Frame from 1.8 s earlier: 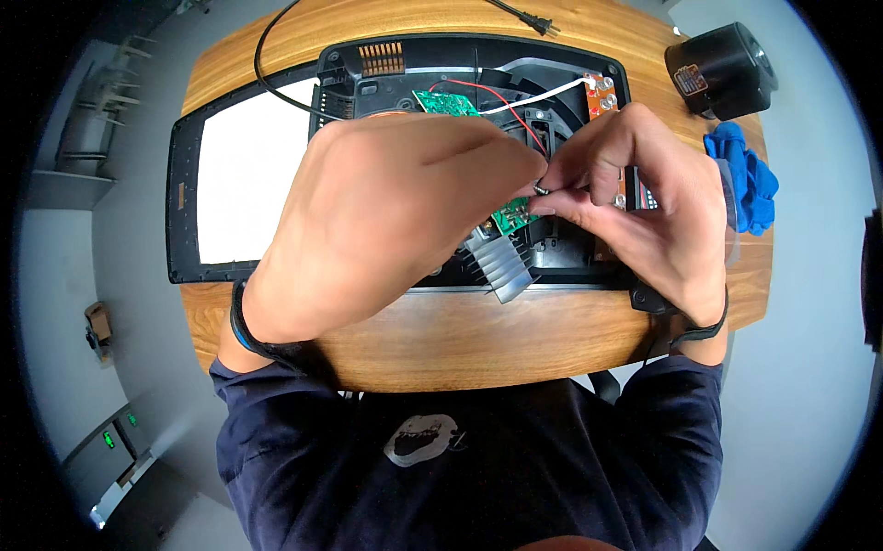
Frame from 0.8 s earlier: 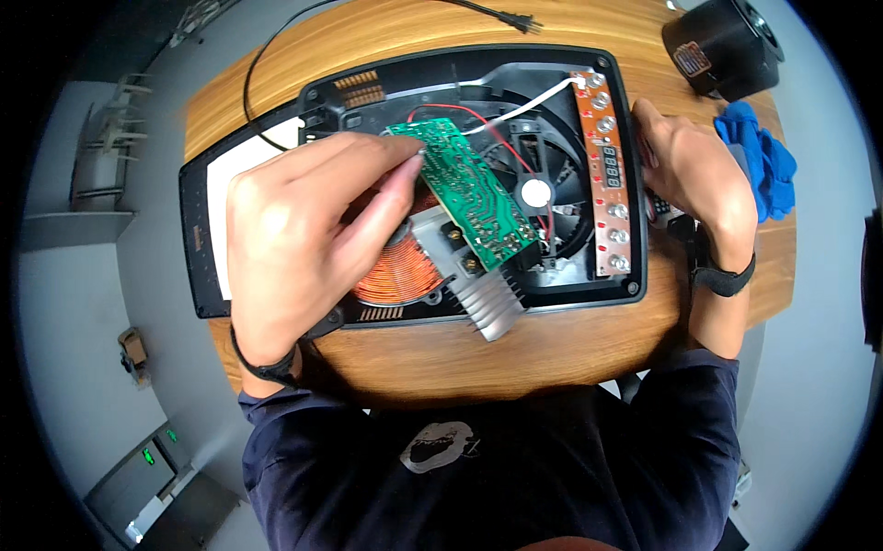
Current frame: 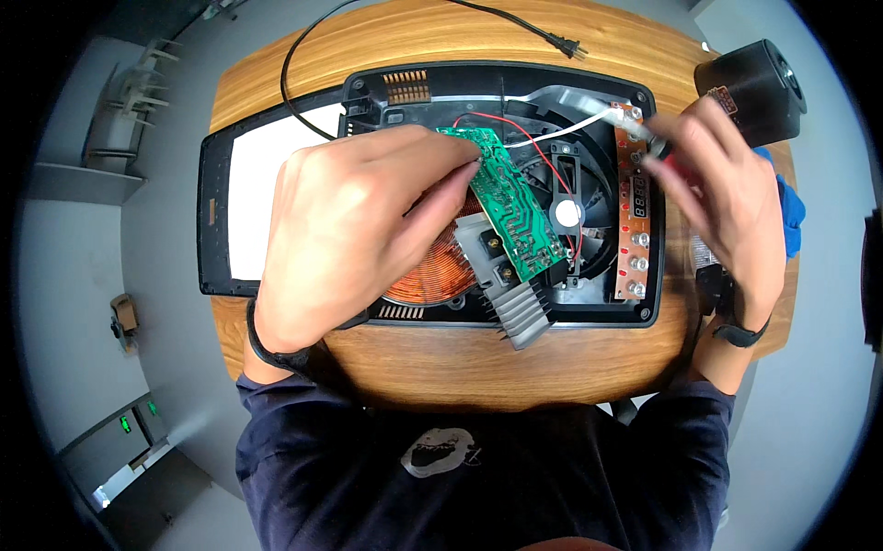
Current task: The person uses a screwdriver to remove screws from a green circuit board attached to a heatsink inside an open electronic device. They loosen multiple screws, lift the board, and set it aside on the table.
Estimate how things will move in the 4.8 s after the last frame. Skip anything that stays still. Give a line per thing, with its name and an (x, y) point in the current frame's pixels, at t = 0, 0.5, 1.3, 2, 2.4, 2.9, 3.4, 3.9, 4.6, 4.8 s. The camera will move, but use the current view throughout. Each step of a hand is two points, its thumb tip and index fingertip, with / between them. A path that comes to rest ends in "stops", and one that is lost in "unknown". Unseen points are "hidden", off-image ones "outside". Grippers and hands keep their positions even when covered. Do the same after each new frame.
green circuit board with heatsink: (505, 218) (505, 218) (505, 218) (507, 222) (535, 187) (507, 121) (501, 126) (501, 127) (512, 130) (515, 131)
red-handled screwdriver: (648, 138) (608, 188) (596, 192) (679, 146) (731, 135) (742, 130) (717, 142) (703, 149) (663, 189) (637, 197)
round copper induction coil: (430, 262) (430, 262) (430, 262) (430, 262) (430, 262) (510, 287) (535, 284) stops
small metal screw: (479, 161) (501, 176) (501, 185) hidden hidden hidden hidden hidden hidden hidden
left hand: (453, 177)/(456, 154) (465, 193)/(472, 170) (466, 201)/(476, 179) (435, 232)/(502, 194) (485, 181)/(508, 151) (503, 95)/(489, 101) (475, 120)/(476, 112) (472, 103)/(467, 99) (486, 109)/(479, 97) (486, 111)/(483, 98)
right hand: (658, 160)/(665, 124) (633, 214)/(620, 176) (630, 213)/(611, 179) (693, 170)/(685, 130) (735, 159)/(732, 113) (750, 157)/(749, 112) (724, 168)/(724, 124) (710, 175)/(711, 135) (682, 211)/(667, 172) (658, 222)/(641, 182)

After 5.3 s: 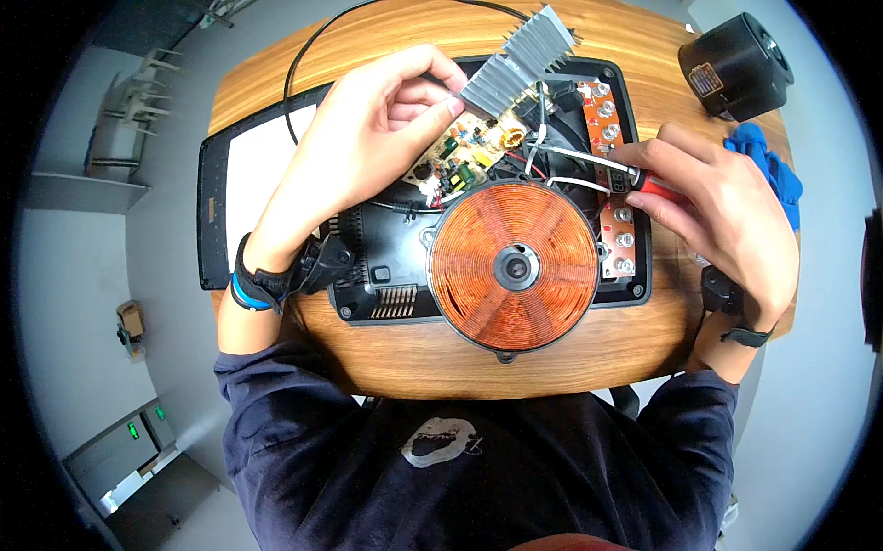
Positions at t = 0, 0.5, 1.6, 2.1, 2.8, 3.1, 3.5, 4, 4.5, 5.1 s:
green circuit board with heatsink: (491, 116) (546, 140) (543, 145) (555, 163) (561, 162) (573, 161) (505, 126) stops
red-handled screwdriver: (628, 174) (649, 211) (639, 219) (640, 234) (636, 226) (636, 222) (625, 193) (593, 183) (580, 177) (573, 187)
left hand: (458, 108)/(459, 95) (461, 217)/(509, 146) (451, 220)/(494, 140) (455, 228)/(497, 196) (493, 222)/(507, 167) (523, 179)/(549, 146) (487, 119)/(486, 115) (487, 114)/(484, 115) (490, 114)/(478, 104) (493, 116)/(472, 110)
right hand: (644, 199)/(626, 153) (663, 239)/(652, 201) (658, 235)/(640, 205) (660, 250)/(636, 217) (660, 245)/(638, 209) (657, 243)/(642, 208) (652, 219)/(627, 176) (622, 221)/(596, 165) (605, 219)/(582, 163) (591, 223)/(577, 172)

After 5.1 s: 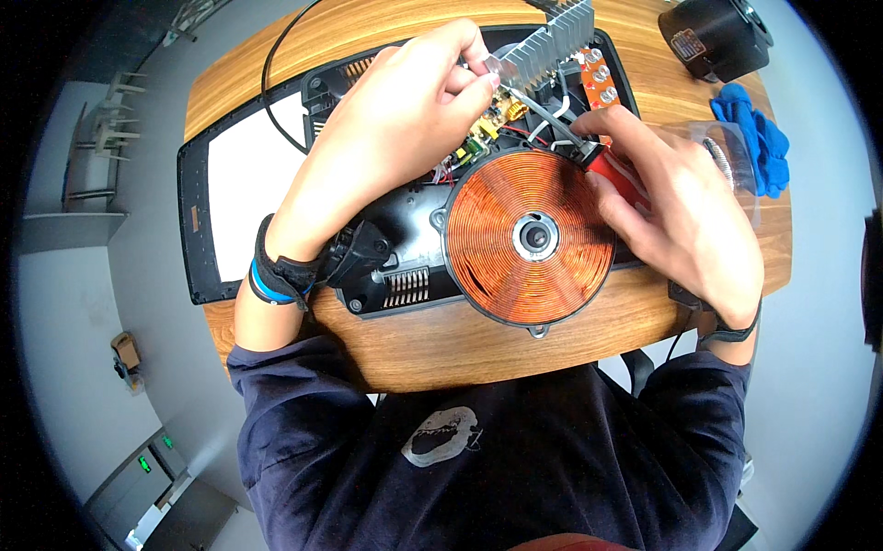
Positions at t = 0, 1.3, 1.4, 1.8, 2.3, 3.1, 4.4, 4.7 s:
green circuit board with heatsink: (505, 96) (511, 93) (511, 91) (521, 80) (527, 85) (530, 83) (508, 88) (512, 92)
red-handled screwdriver: (584, 149) (589, 164) (591, 165) (599, 176) (603, 176) (598, 178) (600, 163) (593, 165)
left hand: (492, 84)/(469, 80) (513, 97)/(496, 59) (502, 110)/(492, 78) (503, 110)/(494, 94) (496, 118)/(492, 98) (499, 124)/(498, 109) (488, 113)/(485, 53) (490, 116)/(493, 59)
right hand: (605, 184)/(586, 133) (604, 196)/(589, 146) (606, 198)/(590, 147) (615, 209)/(599, 156) (622, 215)/(604, 157) (624, 206)/(595, 156) (622, 197)/(601, 145) (610, 198)/(591, 143)

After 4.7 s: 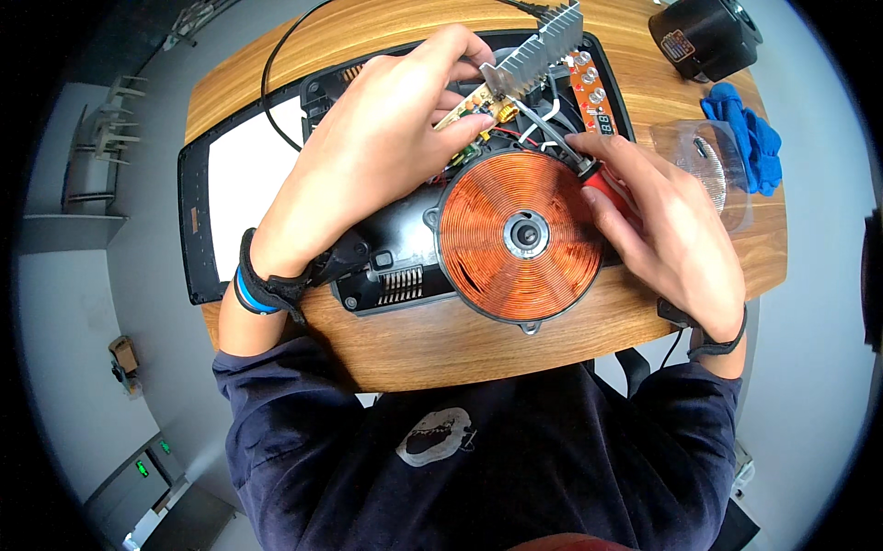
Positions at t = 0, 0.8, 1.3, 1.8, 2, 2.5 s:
left hand: (481, 118)/(484, 63) (481, 116)/(490, 68) (482, 116)/(489, 67) (484, 119)/(492, 69) (482, 128)/(498, 72) (474, 131)/(505, 72)
right hand: (599, 195)/(578, 141) (588, 189)/(568, 136) (587, 192)/(568, 137) (585, 189)/(568, 133) (583, 195)/(581, 141) (592, 184)/(606, 158)

